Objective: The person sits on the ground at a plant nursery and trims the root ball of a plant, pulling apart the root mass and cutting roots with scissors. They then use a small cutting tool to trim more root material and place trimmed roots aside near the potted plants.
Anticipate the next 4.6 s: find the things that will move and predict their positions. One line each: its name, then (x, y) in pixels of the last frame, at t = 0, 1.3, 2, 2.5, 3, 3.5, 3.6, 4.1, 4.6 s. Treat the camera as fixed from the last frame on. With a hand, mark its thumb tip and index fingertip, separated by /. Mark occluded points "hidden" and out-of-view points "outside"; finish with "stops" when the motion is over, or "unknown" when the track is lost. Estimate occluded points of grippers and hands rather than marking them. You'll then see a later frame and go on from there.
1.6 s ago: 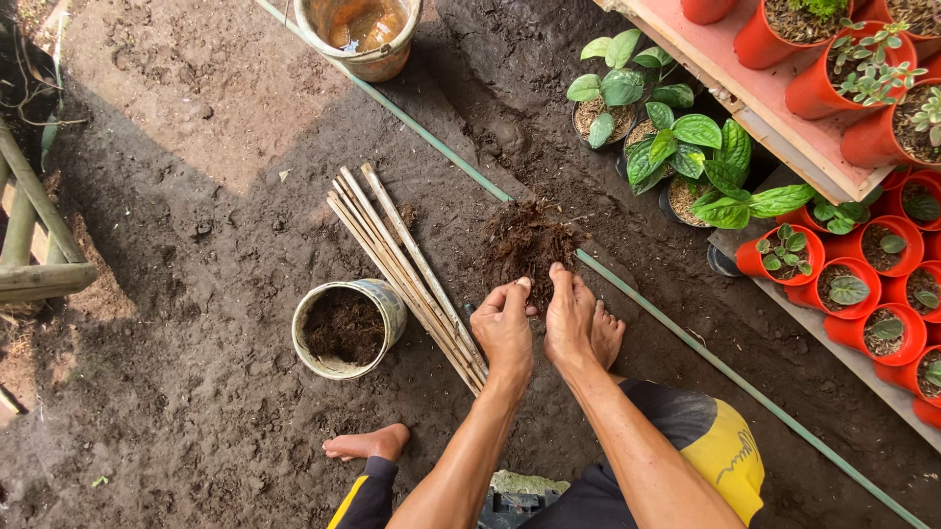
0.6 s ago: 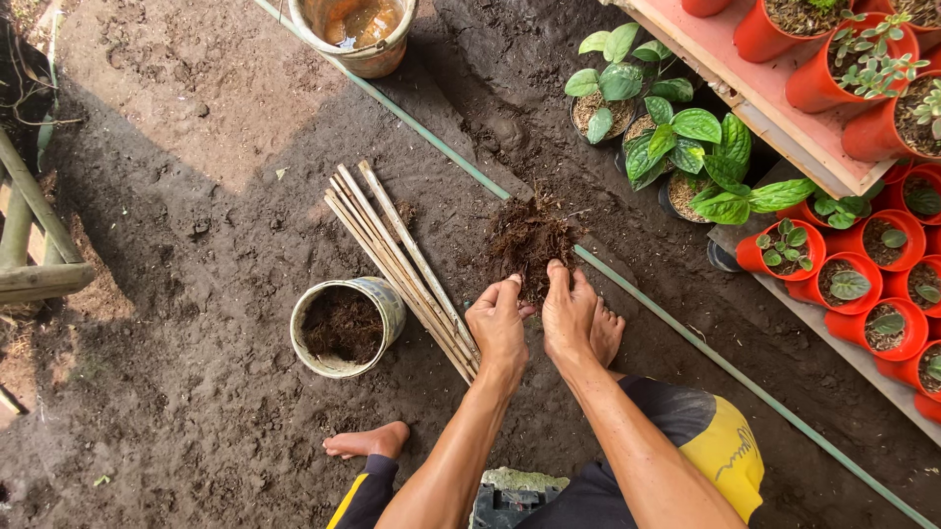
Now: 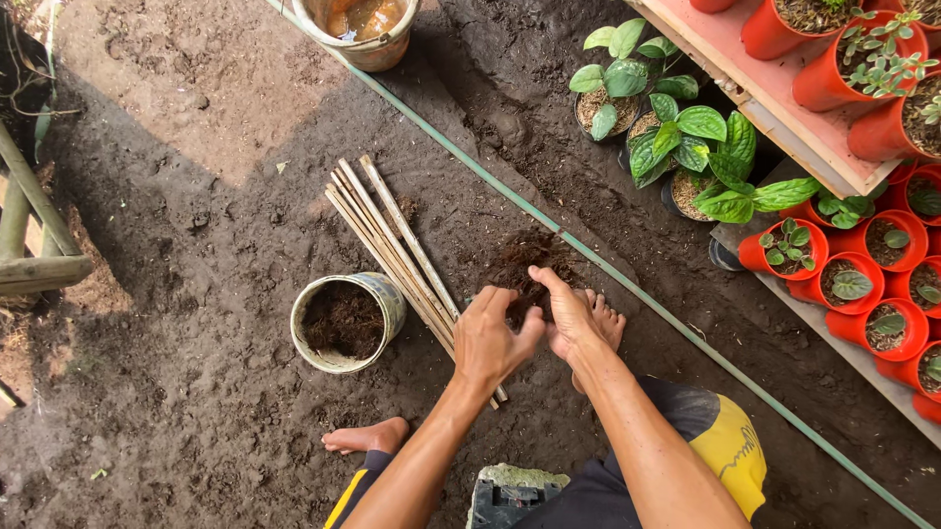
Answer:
large fibrous root ball: (529, 275) (550, 254) (549, 248) (543, 251) (556, 245) (561, 237) (565, 234) (584, 233) (577, 231)
left hand: (534, 314)/(513, 302) (466, 289)/(472, 285) (531, 325)/(499, 278) (513, 291)/(507, 280) (521, 289)/(531, 274) (535, 286)/(523, 265) (531, 277)/(528, 265) (520, 273)/(542, 255) (534, 270)/(537, 258)
right hand: (532, 270)/(534, 283) (566, 251)/(556, 255) (561, 252)/(544, 250) (552, 252)/(537, 251) (550, 255)/(592, 254) (550, 251)/(603, 251) (556, 250)/(606, 252) (565, 249)/(623, 252) (575, 239)/(621, 244)

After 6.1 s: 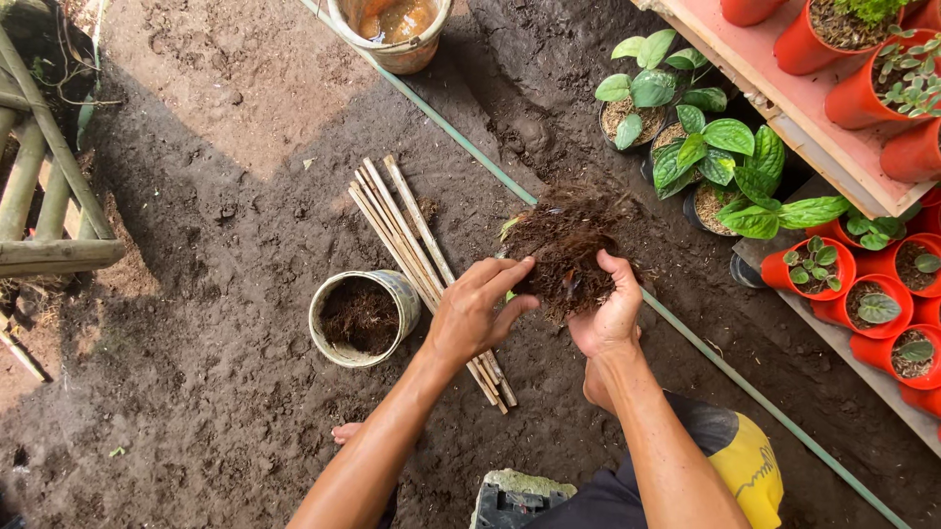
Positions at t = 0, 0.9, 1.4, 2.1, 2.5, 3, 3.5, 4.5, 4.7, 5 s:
left hand: (538, 305)/(531, 263) (528, 290)/(524, 271) (519, 290)/(520, 289) (535, 292)/(531, 270) (513, 264)/(510, 259) (520, 272)/(518, 267) (520, 277)/(518, 274) (504, 255)/(493, 245) (513, 245)/(504, 245) (524, 257)/(523, 247)
right hand: (606, 253)/(580, 244) (599, 253)/(566, 246) (592, 259)/(561, 255) (587, 259)/(568, 259) (588, 258)/(571, 256) (596, 259)/(570, 250) (592, 261)/(570, 257) (562, 275)/(605, 251) (571, 269)/(614, 249) (596, 261)/(579, 262)

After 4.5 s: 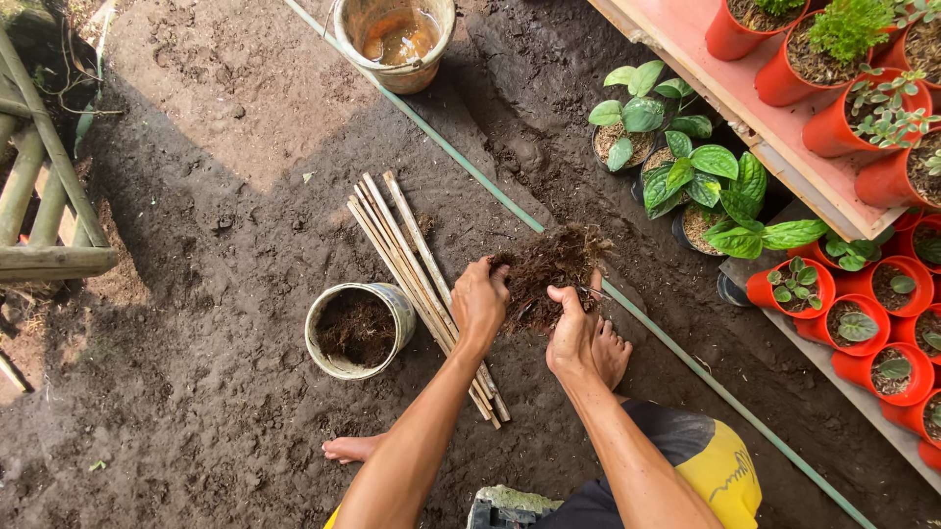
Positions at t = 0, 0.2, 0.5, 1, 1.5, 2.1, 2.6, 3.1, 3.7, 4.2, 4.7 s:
large fibrous root ball: (551, 275) (559, 269) (565, 275) (558, 275) (558, 273) (552, 287) (552, 288) (540, 283) (553, 270) (550, 265) (575, 288)
left hand: (499, 270)/(488, 261) (508, 261)/(499, 260) (519, 273)/(518, 264) (511, 261)/(486, 256) (513, 251)/(494, 249) (510, 265)/(495, 273) (515, 274)/(504, 268) (515, 287)/(498, 270) (526, 299)/(516, 304) (530, 297)/(512, 320) (400, 259)/(406, 276)
right hand: (556, 291)/(598, 268) (565, 286)/(606, 267) (588, 278)/(572, 279) (572, 283)/(573, 285) (569, 285)/(563, 295) (561, 298)/(603, 273) (574, 289)/(568, 290) (542, 302)/(538, 301) (538, 296)/(596, 302) (548, 303)/(570, 307) (575, 295)/(591, 314)

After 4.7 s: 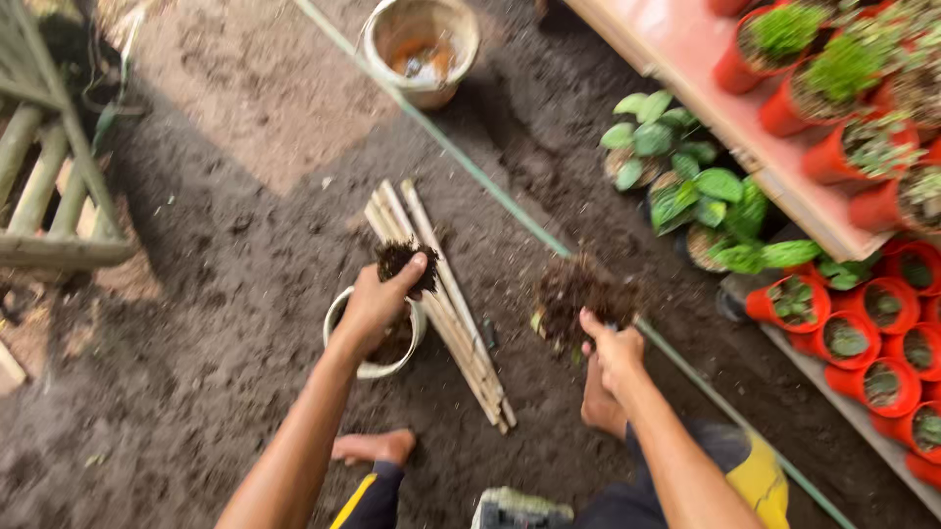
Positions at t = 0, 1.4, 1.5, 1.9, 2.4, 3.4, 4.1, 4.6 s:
large fibrous root ball: (582, 300) (549, 316) (543, 323) (510, 351) (536, 437) (530, 447) stops
small clump of root fibre: (406, 266) (378, 330) (378, 330) (378, 330) (378, 330) (378, 330) (378, 330) (474, 334)
left hand: (419, 264)/(422, 281) (493, 322)/(459, 299) (498, 341)/(457, 306) (488, 362)/(473, 333) (542, 442)/(518, 404) (382, 370)/(363, 371) (360, 334)/(352, 336) (459, 340)/(458, 331)
right hand: (580, 307)/(594, 327) (561, 321)/(575, 332) (568, 328)/(572, 327) (543, 360)/(573, 343) (567, 345)/(567, 328) (563, 339)/(562, 333) (537, 337)/(538, 330) (484, 333)/(476, 319)

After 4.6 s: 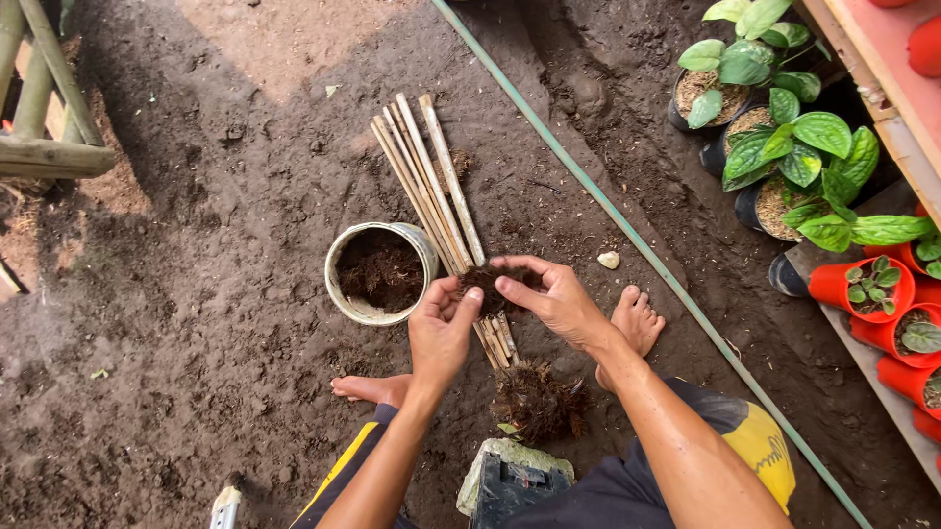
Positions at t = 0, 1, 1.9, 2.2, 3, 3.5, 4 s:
small clump of root fibre: (493, 287) (576, 263) (612, 235) (657, 198) (769, 160) (778, 150) (761, 147)
flat bamboo stick: hidden (451, 249) (461, 233) (527, 197) (582, 245) (591, 260) (587, 264)
left hand: (475, 290)/(474, 279) (470, 271)/(452, 270) (487, 321)/(485, 301) (471, 317)/(468, 294) (478, 353)/(478, 334) stops
right hand: (504, 285)/(494, 267) (576, 261)/(592, 257) (606, 229)/(632, 227) (649, 189)/(645, 182) (780, 149)/(750, 136) (753, 156)/(746, 135) (715, 166)/(727, 137)

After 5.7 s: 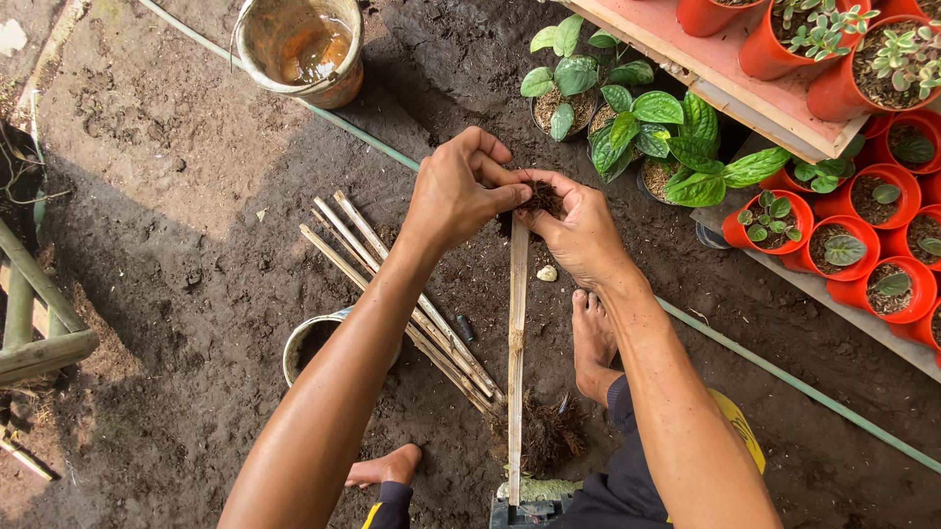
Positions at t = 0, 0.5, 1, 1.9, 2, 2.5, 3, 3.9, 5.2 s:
small clump of root fibre: (535, 200) (531, 197) (536, 193) (528, 196) (523, 197) (534, 193) (528, 194) (525, 198) (494, 217)
left hand: (527, 189)/(504, 159) (518, 193)/(503, 184) (518, 209)/(510, 194) (515, 211)/(510, 198) (514, 209)/(510, 198) (520, 218)/(517, 202) (505, 222)/(500, 213) (513, 221)/(499, 184) (491, 231)/(480, 211)
right hand: (519, 213)/(513, 181) (527, 213)/(512, 176) (526, 191)/(528, 171) (524, 193)/(517, 174) (525, 189)/(513, 174) (525, 189)/(521, 173) (523, 189)/(517, 176) (523, 197)/(524, 179) (507, 224)/(509, 206)

